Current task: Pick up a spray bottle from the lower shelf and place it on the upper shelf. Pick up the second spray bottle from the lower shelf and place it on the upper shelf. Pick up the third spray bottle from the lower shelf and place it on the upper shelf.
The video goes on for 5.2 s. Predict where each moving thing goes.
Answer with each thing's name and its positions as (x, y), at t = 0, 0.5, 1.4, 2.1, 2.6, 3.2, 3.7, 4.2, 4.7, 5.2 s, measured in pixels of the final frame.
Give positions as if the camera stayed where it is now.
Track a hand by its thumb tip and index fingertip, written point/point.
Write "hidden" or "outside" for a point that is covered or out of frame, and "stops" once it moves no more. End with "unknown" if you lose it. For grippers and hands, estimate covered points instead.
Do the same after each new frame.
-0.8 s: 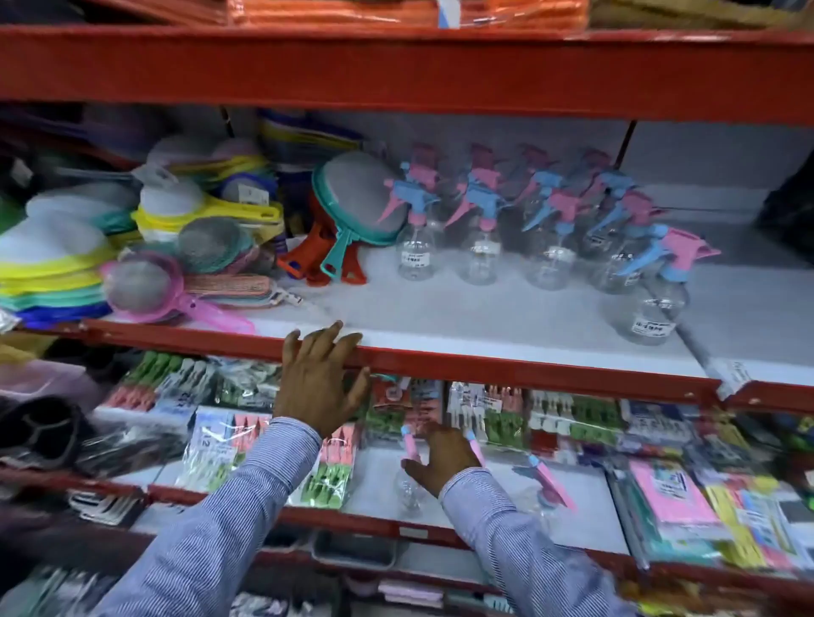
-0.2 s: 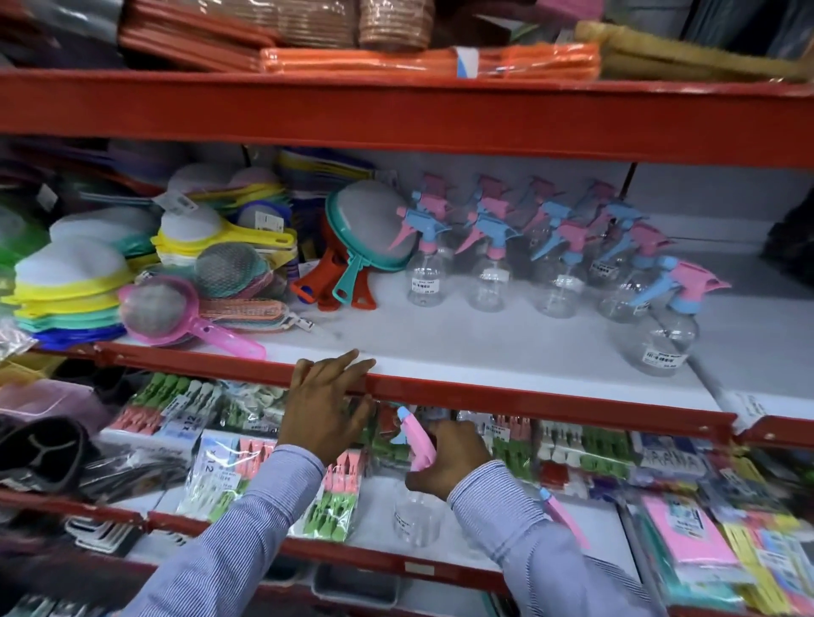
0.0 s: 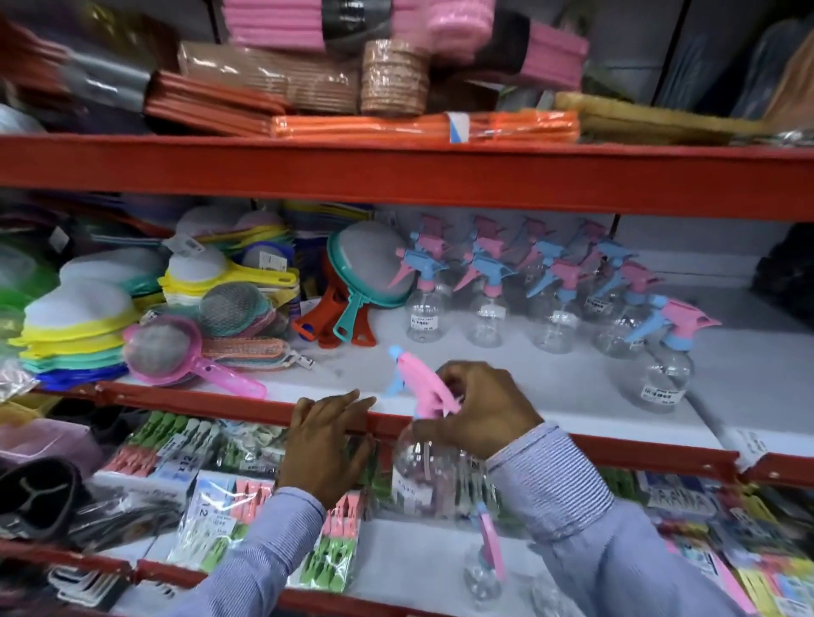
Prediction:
clear spray bottle with pink head: (424, 439) (417, 339) stops
clear spray bottle with pink head: (485, 560) (485, 560) (485, 560) (489, 547) (532, 350) (494, 345) stops
clear spray bottle with pink head: (551, 593) (551, 593) (551, 593) (551, 593) (551, 593) (551, 593) (551, 593) (567, 584) (611, 518) (601, 355)
left hand: (367, 445)/(370, 407) (368, 446)/(372, 406) (399, 443)/(395, 402) (424, 451)/(423, 416) (431, 447)/(426, 422) (429, 442)/(427, 417) (467, 440)/(465, 419) (496, 455)/(494, 424) (493, 458)/(494, 424) (503, 458)/(498, 424)
right hand: (417, 433)/(431, 410) (404, 328)/(422, 317) (453, 364)/(474, 336) (483, 548)/(489, 532) (513, 355)/(532, 342) (486, 337)/(509, 300) (571, 391)/(600, 369) (550, 584)/(564, 552) (612, 522)/(619, 495) (578, 348)/(600, 335)

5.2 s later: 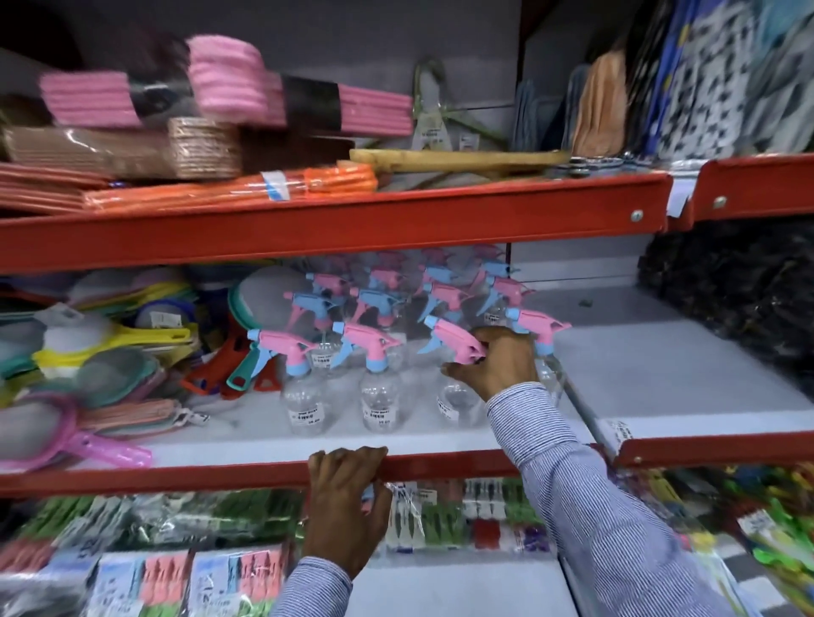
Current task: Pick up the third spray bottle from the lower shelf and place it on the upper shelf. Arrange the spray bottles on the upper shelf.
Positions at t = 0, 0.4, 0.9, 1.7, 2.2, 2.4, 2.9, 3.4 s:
left hand: (387, 487)/(385, 453) (385, 488)/(386, 455) (429, 438)/(421, 409) (456, 406)/(442, 372) (372, 422)/(351, 389) (372, 417)/(359, 387) (378, 423)/(361, 387) (288, 413)/(274, 388)
right hand: (442, 368)/(464, 353) (439, 362)/(471, 323) (482, 407)/(487, 394) (487, 403)/(489, 380) (408, 423)/(407, 394) (393, 411)/(398, 388) (397, 405)/(406, 385) (327, 412)/(330, 388)

